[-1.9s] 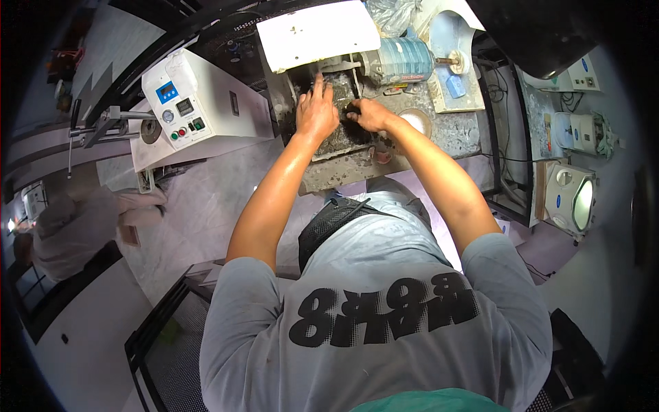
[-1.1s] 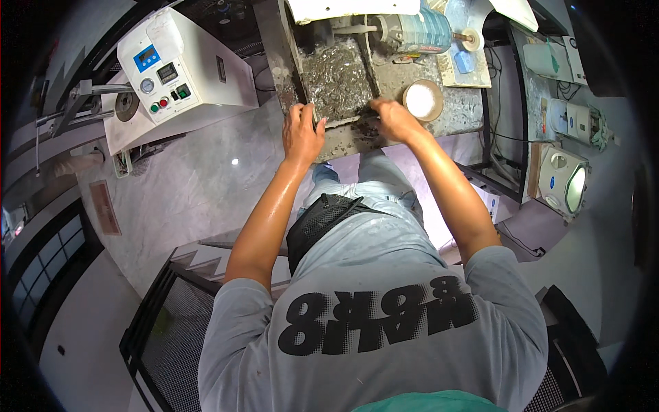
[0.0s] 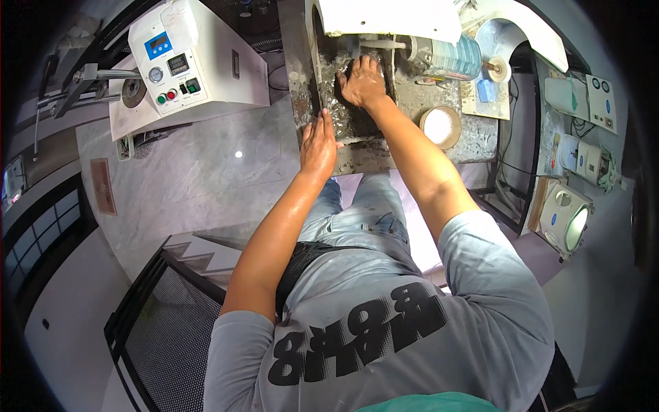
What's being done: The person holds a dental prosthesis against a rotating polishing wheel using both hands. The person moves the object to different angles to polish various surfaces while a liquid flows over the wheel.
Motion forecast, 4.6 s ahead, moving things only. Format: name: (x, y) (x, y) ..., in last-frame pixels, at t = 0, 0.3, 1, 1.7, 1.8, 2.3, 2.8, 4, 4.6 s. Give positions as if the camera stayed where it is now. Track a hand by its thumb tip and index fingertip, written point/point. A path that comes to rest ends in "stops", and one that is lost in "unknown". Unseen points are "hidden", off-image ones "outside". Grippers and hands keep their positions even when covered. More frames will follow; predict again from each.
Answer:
right hand: (346, 72)/(366, 58) (342, 107)/(353, 98) (332, 83)/(331, 62) (348, 123)/(343, 115) (348, 125)/(344, 118) (352, 117)/(344, 109) (344, 125)/(334, 120) (355, 127)/(361, 121) (359, 129)/(356, 123)

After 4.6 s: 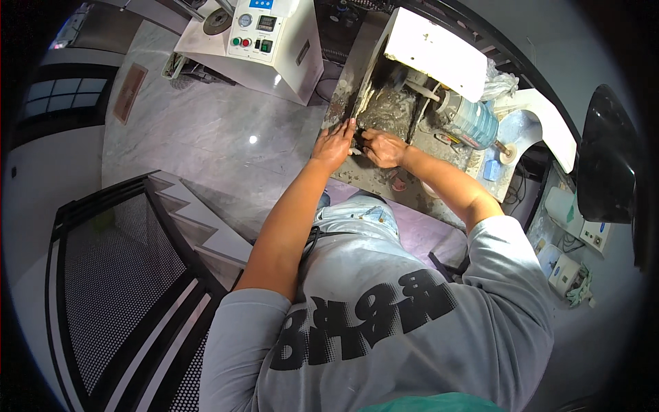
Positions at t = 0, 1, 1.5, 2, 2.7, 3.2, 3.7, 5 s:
right hand: (367, 151)/(367, 147) (380, 156)/(381, 149) (377, 153)/(394, 119) (381, 140)/(390, 128) (381, 129)/(387, 112) (365, 118)/(380, 108) (378, 133)/(395, 104) (370, 109)/(383, 95)

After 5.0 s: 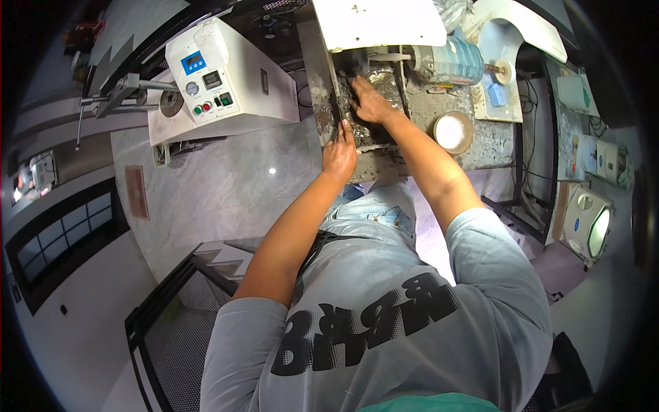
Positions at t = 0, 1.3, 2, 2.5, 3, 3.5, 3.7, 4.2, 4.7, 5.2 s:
right hand: (349, 100)/(353, 80) (348, 81)/(365, 66) (349, 92)/(362, 76) (349, 89)/(353, 60) (350, 102)/(354, 74) (351, 94)/(355, 75) (350, 95)/(352, 75) (340, 93)/(342, 70) (342, 94)/(338, 77) (354, 124)/(345, 109)

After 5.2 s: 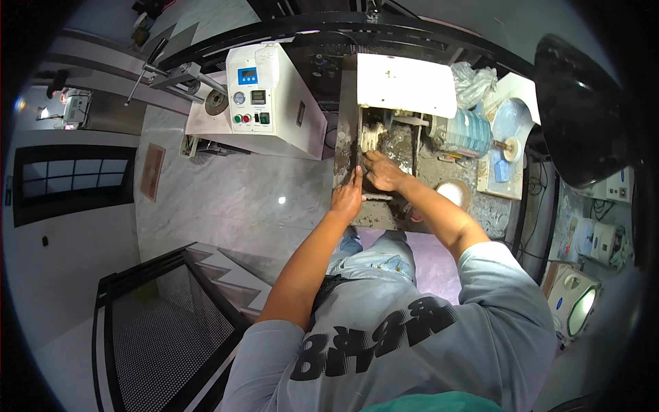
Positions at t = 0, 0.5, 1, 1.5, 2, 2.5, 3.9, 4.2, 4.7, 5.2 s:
small pink dental prosthesis: (408, 209) (408, 209) hidden hidden hidden hidden hidden (401, 206) (399, 207) (362, 186)
left hand: (362, 197)/(356, 167) (361, 198)/(355, 166) (359, 197)/(354, 166) (362, 196)/(358, 166) (363, 196)/(358, 166) (364, 195)/(360, 164) (400, 218)/(399, 212) (404, 214)/(404, 210) (393, 213)/(388, 209) (361, 185)/(360, 183)
right hand: (370, 173)/(366, 158) (383, 145)/(389, 129) (362, 186)/(362, 170) (390, 156)/(400, 141) (386, 177)/(392, 169) (379, 172)/(390, 155) (390, 164)/(392, 152) (389, 163)/(391, 166) (375, 170)/(369, 155) (385, 174)/(388, 164)

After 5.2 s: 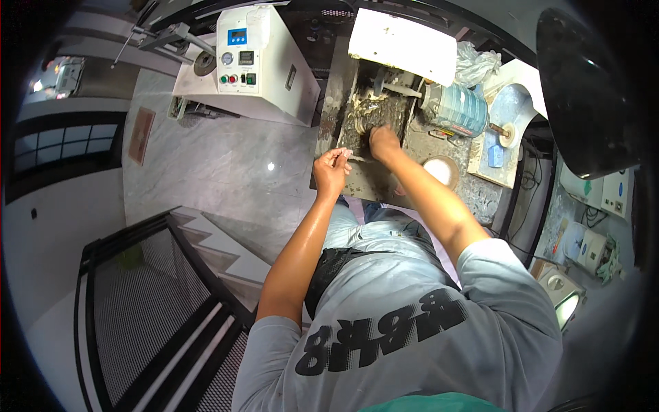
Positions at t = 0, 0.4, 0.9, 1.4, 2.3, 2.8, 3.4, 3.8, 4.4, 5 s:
small pink dental prosthesis: (346, 153) (350, 132) (349, 133) (348, 132) (352, 130) stops
left hand: (345, 153)/(345, 150) (345, 130)/(349, 130) (349, 129)/(352, 131) (349, 135)/(347, 134) (352, 134)/(350, 132) (345, 134)/(343, 132) (352, 136)/(351, 132) stops
right hand: (373, 145)/(377, 135) (360, 145)/(376, 125) (364, 146)/(383, 140) (374, 115)/(393, 118) (368, 152)/(381, 153) (370, 126)/(383, 132) (374, 145)/(386, 143) (362, 153)/(372, 147) (376, 117)/(390, 118) (365, 145)/(375, 148)

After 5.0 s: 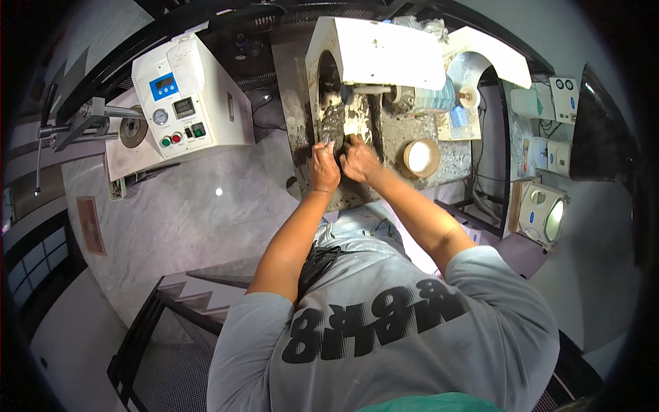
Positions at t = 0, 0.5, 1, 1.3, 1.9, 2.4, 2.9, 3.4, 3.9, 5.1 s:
right hand: (344, 151)/(352, 149) (344, 130)/(356, 122) (344, 110)/(356, 108) (346, 120)/(360, 120) (354, 119)/(364, 109) (364, 125)/(372, 117) (364, 140)/(370, 128) (353, 154)/(366, 148) (352, 139)/(364, 130) (339, 147)/(335, 129)

